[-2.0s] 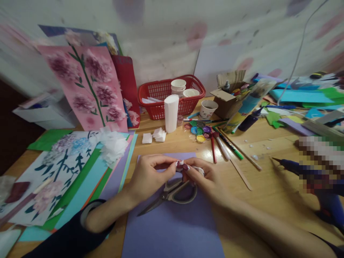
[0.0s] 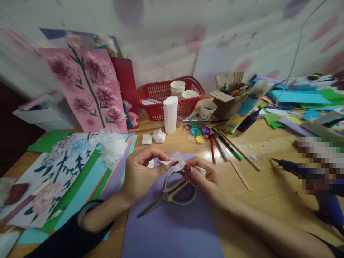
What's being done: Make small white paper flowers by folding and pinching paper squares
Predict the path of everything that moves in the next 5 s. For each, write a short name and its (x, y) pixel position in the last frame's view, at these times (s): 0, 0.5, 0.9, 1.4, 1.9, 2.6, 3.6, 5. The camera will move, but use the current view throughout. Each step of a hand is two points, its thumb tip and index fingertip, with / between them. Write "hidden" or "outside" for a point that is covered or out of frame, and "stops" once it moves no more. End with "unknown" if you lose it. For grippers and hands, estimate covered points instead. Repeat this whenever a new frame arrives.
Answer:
small white tissue paper square: (169, 161) (164, 162) (174, 177) (177, 177) (177, 178) (177, 177) (174, 163) (179, 162)
bunch of white tissue pieces: (200, 171) (198, 172) (195, 176) (196, 174) (195, 175) (195, 175) (199, 167) (202, 169)
left hand: (172, 162)/(168, 161) (177, 164)/(159, 169) (187, 186)/(163, 183) (178, 173)/(173, 190) (176, 176)/(173, 188) (175, 176)/(170, 189) (164, 158)/(162, 168) (175, 166)/(184, 163)
right hand: (186, 165)/(184, 175) (185, 167)/(185, 177) (180, 173)/(181, 182) (178, 175)/(179, 178) (176, 176)/(179, 177) (177, 176)/(179, 178) (185, 163)/(185, 168) (185, 163)/(177, 168)

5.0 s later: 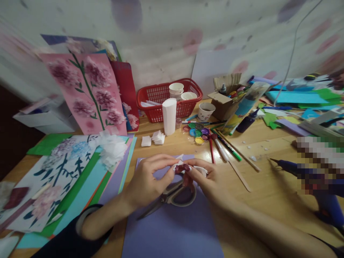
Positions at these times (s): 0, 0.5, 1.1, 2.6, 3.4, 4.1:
small white tissue paper square: (178, 164) (179, 165) (178, 165) (179, 168) (177, 167) (159, 142)
left hand: (174, 167)/(183, 164) (173, 168)/(184, 165) (174, 166)/(184, 171) (177, 170)/(183, 168) (175, 168)/(181, 174) (157, 142)/(153, 137)
right hand: (184, 165)/(176, 169) (184, 164)/(177, 169) (181, 168)/(176, 169) (179, 171)/(177, 173) (181, 172)/(180, 175) (185, 168)/(185, 169)

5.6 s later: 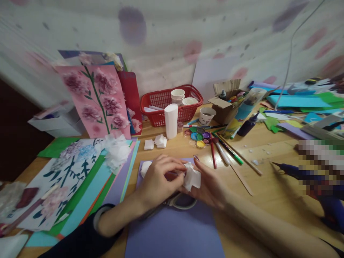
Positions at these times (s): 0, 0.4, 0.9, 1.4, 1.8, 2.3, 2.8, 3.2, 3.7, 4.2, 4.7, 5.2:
small white tissue paper square: (185, 171) (182, 169) (177, 162) (170, 159) (176, 172) (177, 177) (173, 177) (174, 178) (174, 181) (173, 180) (169, 175) (169, 176)
bunch of white tissue pieces: (192, 178) (190, 178) (192, 175) (191, 178) (194, 176) (192, 180) (192, 179) (192, 183) (190, 184) (189, 182) stops
left hand: (181, 171)/(187, 171) (177, 168)/(177, 168) (177, 161)/(173, 159) (172, 157)/(165, 149) (180, 181)/(172, 169) (184, 184)/(177, 174) (169, 175)/(175, 176) (170, 184)/(176, 179) (171, 186)/(175, 178) (172, 185)/(173, 170) (171, 180)/(169, 183) (171, 181)/(172, 186)
right hand: (192, 159)/(180, 162) (188, 170)/(180, 160) (188, 168)/(181, 164) (181, 168)/(175, 163) (180, 176)/(182, 181) (177, 179)/(176, 183) (177, 177)/(176, 181) (175, 182)/(175, 182) (177, 184)/(173, 185) (179, 183)/(180, 188) (175, 182)/(175, 187) (175, 183)/(177, 185)

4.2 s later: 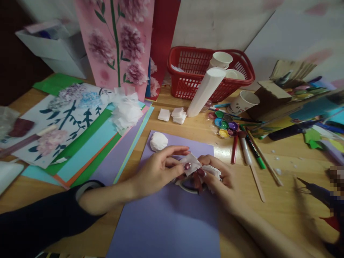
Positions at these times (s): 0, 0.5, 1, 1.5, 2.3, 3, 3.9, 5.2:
small white tissue paper square: (190, 163) (187, 156) (187, 158) (189, 159) (188, 161) (187, 169) (163, 117) (178, 168)
left hand: (188, 167)/(191, 152) (192, 163)/(184, 164) (193, 165)/(188, 168) (194, 168)/(188, 170) (193, 168)/(188, 171) (193, 176)/(195, 166) (159, 118)/(154, 114) (182, 168)/(179, 148)
right hand: (198, 169)/(197, 174) (194, 166)/(191, 171) (194, 167)/(193, 170) (197, 164)/(195, 170) (196, 165)/(194, 171) (193, 169)/(194, 172) (197, 164)/(197, 171) (192, 173)/(187, 177)

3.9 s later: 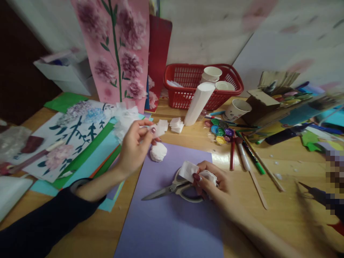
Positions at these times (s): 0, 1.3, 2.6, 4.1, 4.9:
small white tissue paper square: (160, 129) (176, 176) (185, 181) (183, 174) (181, 177)
bunch of white tissue pieces: (208, 178) (208, 186) (204, 188) (207, 184) (205, 183)
left hand: (156, 130)/(152, 126) (180, 176)/(177, 157) (191, 196)/(188, 173) (176, 171)/(180, 170) (175, 168)/(176, 169)
right hand: (194, 173)/(195, 179) (189, 181)/(185, 186) (188, 182)/(188, 194) (188, 180)/(185, 187) (189, 177)/(190, 186)

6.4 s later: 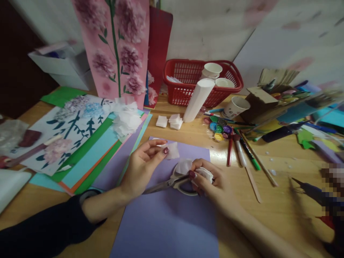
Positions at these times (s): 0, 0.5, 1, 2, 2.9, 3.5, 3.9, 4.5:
small white tissue paper square: (172, 150) (172, 140) (117, 81) (195, 27) (230, 17) (232, 19) (225, 18) outside
bunch of white tissue pieces: (204, 175) (207, 179) (196, 128) (268, 25) (277, 30) (275, 31) (272, 35) (279, 29)
left hand: (168, 149)/(166, 143) (165, 136)/(163, 129) (121, 90)/(128, 85) (201, 27)/(190, 15) (221, 12)/outside (222, 24)/outside (211, 18)/outside outside
right hand: (189, 170)/(190, 176) (187, 173)/(186, 176) (190, 113)/(185, 100) outside/(223, 43) (249, 13)/(225, 54) (243, 17)/(225, 48) (237, 27)/(228, 49) (240, 32)/(237, 49)

